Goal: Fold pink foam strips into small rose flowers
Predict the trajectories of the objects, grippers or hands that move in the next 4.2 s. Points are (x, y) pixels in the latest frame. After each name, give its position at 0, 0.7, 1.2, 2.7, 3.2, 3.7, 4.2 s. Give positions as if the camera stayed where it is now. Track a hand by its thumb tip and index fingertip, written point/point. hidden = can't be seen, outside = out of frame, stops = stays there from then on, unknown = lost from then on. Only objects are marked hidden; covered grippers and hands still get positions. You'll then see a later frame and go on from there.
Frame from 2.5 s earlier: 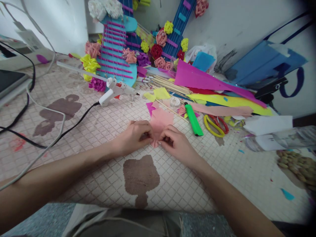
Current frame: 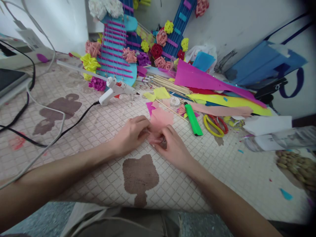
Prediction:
pink foam square: (155, 134) (160, 125) (158, 124) (151, 141) (149, 145) (150, 135) (152, 133)
left hand: (150, 134)/(152, 135) (153, 141)/(157, 139) (154, 142)/(158, 137) (149, 137)/(154, 130) (149, 139)/(153, 131) (144, 130)/(148, 123) (151, 143)/(154, 132)
right hand: (154, 142)/(158, 140) (167, 138)/(165, 137) (163, 129)/(162, 127) (165, 130)/(161, 130) (160, 141)/(159, 138) (166, 137)/(159, 135) (161, 139)/(159, 141)

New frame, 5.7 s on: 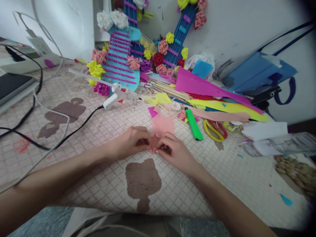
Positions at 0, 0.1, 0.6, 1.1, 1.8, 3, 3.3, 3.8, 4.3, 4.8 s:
left hand: (149, 146)/(151, 149) (149, 149)/(152, 151) (146, 152)/(147, 156) (145, 149)/(145, 150) (147, 148)/(146, 149) (149, 150)/(148, 150) (148, 148)/(147, 150) (151, 148)/(148, 149) stops

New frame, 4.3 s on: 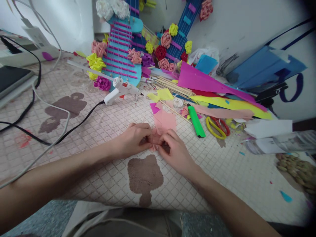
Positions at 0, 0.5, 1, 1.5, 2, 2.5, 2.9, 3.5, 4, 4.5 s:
left hand: (153, 144)/(150, 144) (151, 143)/(151, 144) (150, 143)/(151, 143) (151, 143)/(152, 145) (151, 151)/(153, 143) (151, 147)/(151, 148) (150, 143)/(150, 146) stops
right hand: (160, 145)/(160, 147) (159, 145)/(160, 148) (158, 147)/(158, 148) (157, 152)/(158, 149) (158, 147)/(157, 146) (163, 151)/(160, 152) (161, 147)/(159, 150) stops

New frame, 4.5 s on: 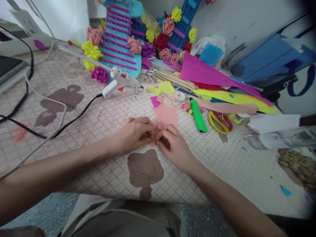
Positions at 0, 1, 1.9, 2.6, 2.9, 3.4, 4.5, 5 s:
left hand: (152, 139)/(151, 140) (151, 141)/(151, 141) (150, 138)/(150, 136) (151, 139)/(149, 134) (145, 129)/(146, 126) (152, 125)/(151, 126) (154, 126)/(152, 124) (158, 125)/(155, 122)
right hand: (160, 141)/(158, 143) (160, 142)/(157, 142) (154, 143)/(157, 141) (163, 139)/(160, 139) (164, 137)/(162, 136) (163, 130)/(162, 125) (164, 127)/(162, 127) (163, 128)/(167, 126)

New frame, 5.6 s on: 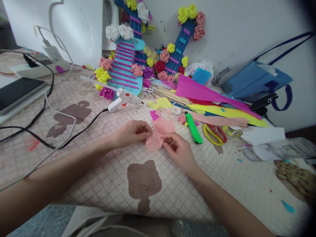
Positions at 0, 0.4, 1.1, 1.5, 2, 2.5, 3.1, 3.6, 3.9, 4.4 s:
left hand: (151, 136)/(152, 137) (146, 144)/(149, 142) (148, 142)/(149, 144) (148, 144)/(148, 145) (149, 142)/(147, 145) (148, 141)/(148, 144) (149, 142)/(148, 145) (147, 142)/(147, 144) (147, 141)/(150, 144) (150, 143)/(149, 143)
right hand: (166, 144)/(161, 139) (164, 146)/(161, 147) (164, 148)/(162, 149) (163, 148)/(163, 150) (163, 147)/(163, 150) (163, 147)/(163, 150) (163, 147)/(162, 150) (163, 147)/(162, 149) (163, 147)/(160, 148) (162, 147)/(160, 147)

